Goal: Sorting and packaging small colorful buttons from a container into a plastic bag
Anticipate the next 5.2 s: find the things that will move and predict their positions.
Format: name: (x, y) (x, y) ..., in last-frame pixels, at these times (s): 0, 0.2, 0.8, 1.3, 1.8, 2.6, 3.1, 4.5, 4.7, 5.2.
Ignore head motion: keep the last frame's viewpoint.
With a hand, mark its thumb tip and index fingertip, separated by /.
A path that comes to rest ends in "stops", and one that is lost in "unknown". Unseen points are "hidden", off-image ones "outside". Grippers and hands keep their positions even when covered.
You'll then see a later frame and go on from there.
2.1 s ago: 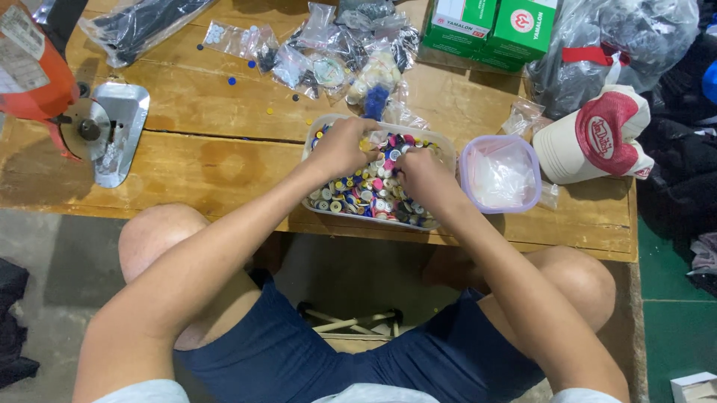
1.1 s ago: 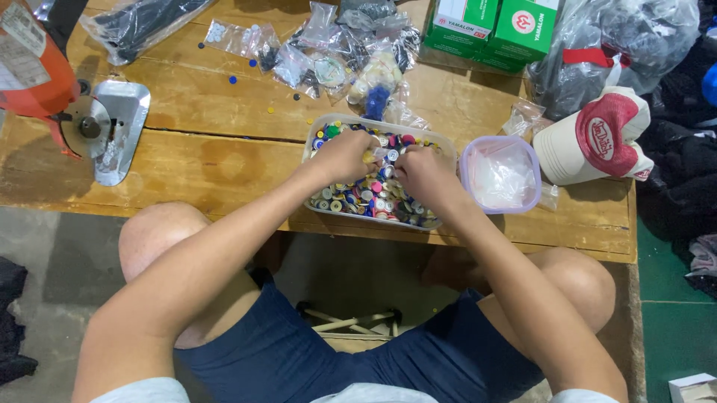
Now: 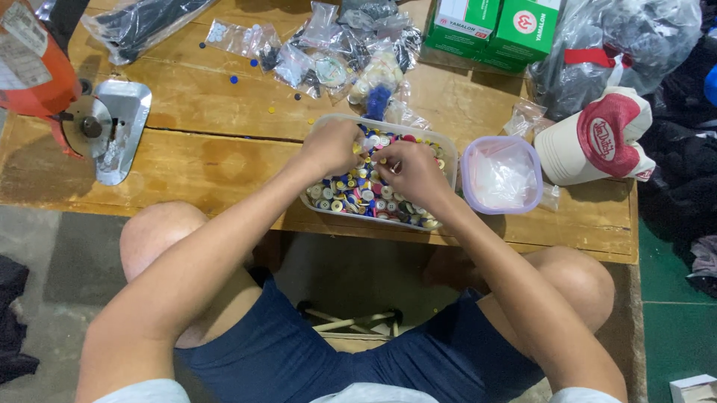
small clear plastic bag of yellow buttons: (360, 146) (357, 138) (360, 142) (359, 144) (360, 145) (373, 133) (381, 143) (368, 140) stops
few small yellow buttons: hidden hidden hidden hidden hidden (397, 149) (410, 128) hidden hidden hidden
left hand: (362, 159)/(360, 145) (364, 150)/(359, 134) (364, 153)/(362, 137) (365, 152)/(363, 137) (365, 155)/(363, 137) (387, 142)/(388, 128) (397, 164)/(387, 146) (378, 153)/(364, 138) (371, 162)/(362, 149) (376, 150)/(371, 142)
right hand: (380, 170)/(373, 163) (371, 177)/(363, 174) (369, 175)/(366, 174) (381, 173)/(375, 169) (378, 176)/(375, 171) (396, 151)/(385, 138) (426, 137)/(402, 117) (425, 174)/(422, 166) (403, 174)/(399, 176) (396, 160)/(391, 148)

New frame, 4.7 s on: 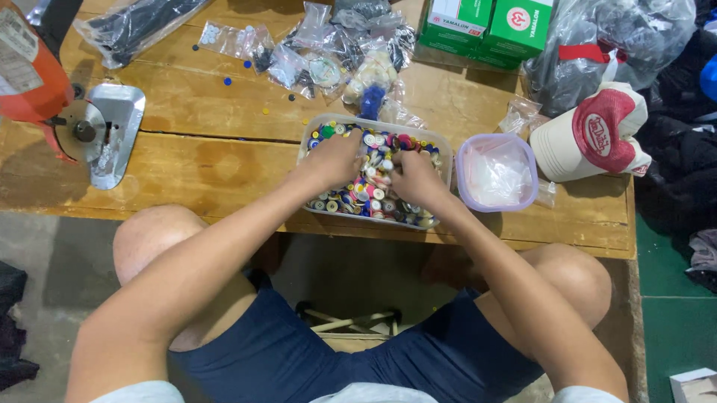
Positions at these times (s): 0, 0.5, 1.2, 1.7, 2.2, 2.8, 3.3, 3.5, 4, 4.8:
small clear plastic bag of yellow buttons: (360, 140) (362, 140) (365, 149) (364, 148) hidden hidden (358, 134) (356, 129) (356, 124) (355, 121)
left hand: (363, 162)/(355, 149) (368, 150)/(363, 142) (366, 163)/(368, 150) (361, 162)/(366, 146) (356, 150)/(361, 144) (352, 152)/(350, 150) (372, 145)/(369, 139) (374, 142)/(373, 135) (377, 138)/(381, 129) (377, 129)/(380, 119)
right hand: (397, 173)/(393, 175) (389, 159)/(383, 147) (390, 153)/(385, 145) (388, 160)/(388, 155) (381, 152)/(371, 148) (383, 164)/(382, 155) (379, 149)/(376, 142) (381, 147)/(377, 138) (380, 137)/(378, 130) (389, 136)/(384, 125)

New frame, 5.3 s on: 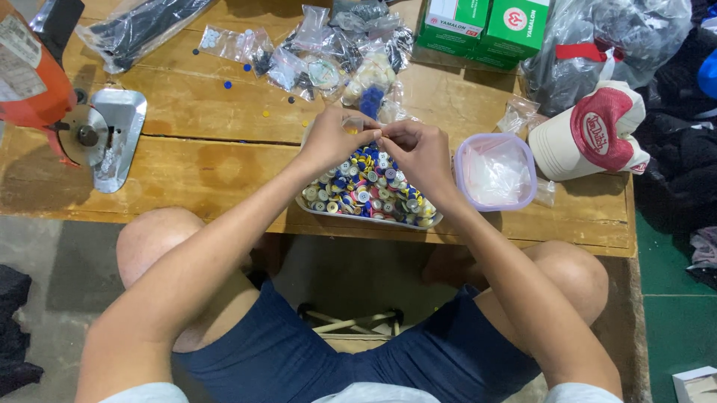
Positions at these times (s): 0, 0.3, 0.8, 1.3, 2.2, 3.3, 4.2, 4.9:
small clear plastic bag of yellow buttons: (353, 123) (350, 121) (353, 122) (366, 134) (358, 125) (356, 131) (352, 124) (357, 126)
few small yellow buttons: hidden hidden hidden hidden hidden (379, 150) (380, 133) (387, 128)
left hand: (380, 132)/(381, 125) (377, 127)/(378, 121) (380, 128)/(382, 122) (390, 154)/(384, 141) (375, 127)/(372, 111) (374, 146)/(371, 140) (375, 133)/(375, 125) (381, 132)/(385, 123)
right hand: (378, 142)/(378, 131) (377, 137)/(379, 128) (378, 129)/(380, 124) (387, 121)/(387, 113) (396, 128)/(391, 124) (378, 153)/(378, 143) (379, 141)/(378, 126) (387, 133)/(384, 126)

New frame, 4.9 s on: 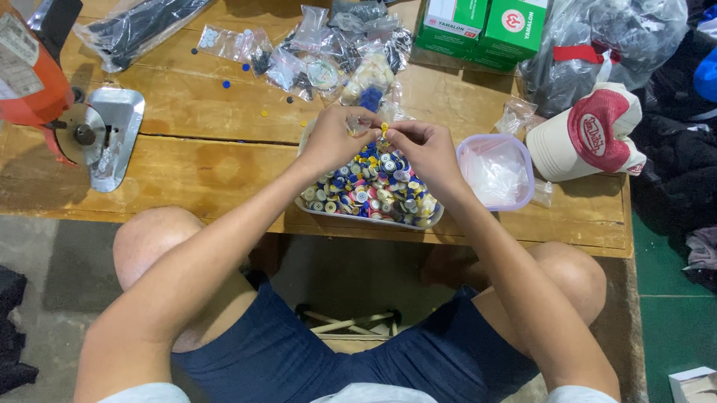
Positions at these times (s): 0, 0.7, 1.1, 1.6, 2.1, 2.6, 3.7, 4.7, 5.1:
small clear plastic bag of yellow buttons: (355, 125) (353, 123) (366, 134) (373, 138) (346, 101) (348, 102) (359, 110) (366, 127) (372, 131)
left hand: (379, 131)/(382, 122) (378, 131)/(382, 123) (388, 157)/(390, 107) (381, 160)/(390, 148) (364, 111)/(353, 108) (367, 112)/(357, 108) (372, 124)/(359, 120) (374, 140)/(368, 124) (370, 146)/(369, 131)
right hand: (384, 132)/(382, 125) (387, 129)/(382, 118) (383, 130)/(378, 121) (388, 121)/(393, 121) (334, 197)/(322, 183) (382, 187)/(389, 183) (363, 179)/(361, 176) (401, 123)/(398, 114) (399, 122)/(397, 110)

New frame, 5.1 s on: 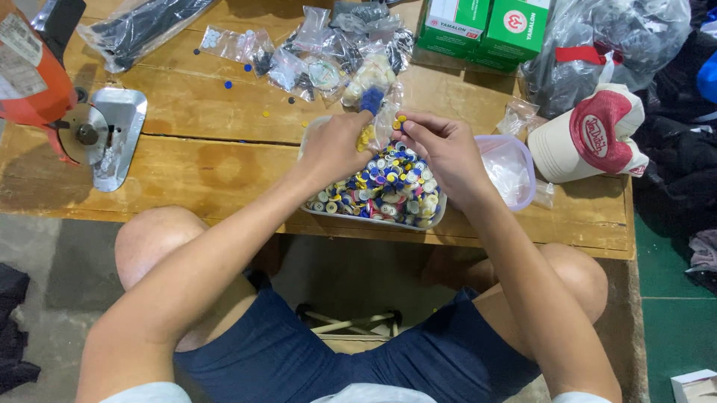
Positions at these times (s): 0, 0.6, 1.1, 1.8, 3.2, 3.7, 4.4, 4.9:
left hand: (371, 147)/(370, 132) (368, 152)/(364, 133) (376, 157)/(366, 137) (383, 155)/(377, 132) (372, 142)/(367, 125) (374, 148)/(371, 140) (376, 132)/(377, 128) (381, 140)/(376, 128)
right hand: (400, 123)/(398, 111) (397, 147)/(394, 136) (405, 137)/(396, 126) (388, 135)/(386, 120) (364, 180)/(365, 183) (378, 151)/(376, 140) (386, 138)/(379, 131) (384, 141)/(377, 129)

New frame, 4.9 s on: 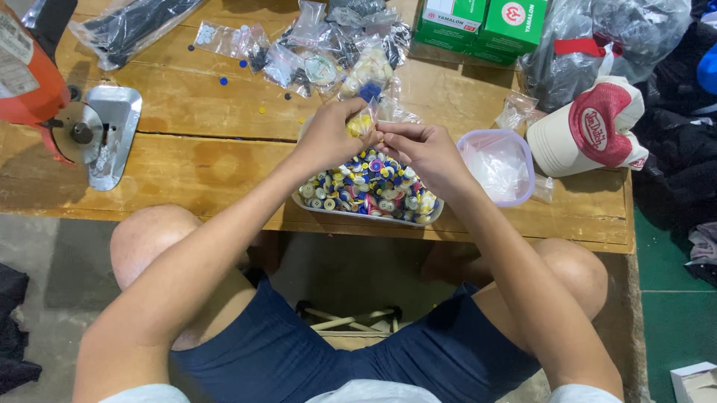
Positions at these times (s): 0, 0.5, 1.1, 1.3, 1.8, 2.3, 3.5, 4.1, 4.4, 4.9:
small clear plastic bag of yellow buttons: (361, 123) (364, 128) (357, 117) (354, 117) (373, 135) (359, 131) (341, 140) (365, 155) (369, 160) (341, 143)
left hand: (378, 135)/(373, 123) (378, 137)/(379, 130) (378, 125)/(379, 125) (379, 122)/(380, 122) (390, 150)/(383, 126) (368, 98)/(361, 90) (362, 136)/(368, 128) (385, 151)/(389, 136) (387, 171)/(385, 139) (362, 135)/(361, 123)
right hand: (381, 137)/(375, 124) (388, 131)/(387, 118) (379, 129)/(377, 116) (377, 127)/(378, 119) (386, 128)/(383, 119) (395, 166)/(396, 164) (381, 177)/(381, 176) (398, 158)/(392, 154) (394, 145)/(400, 127) (391, 152)/(390, 145)

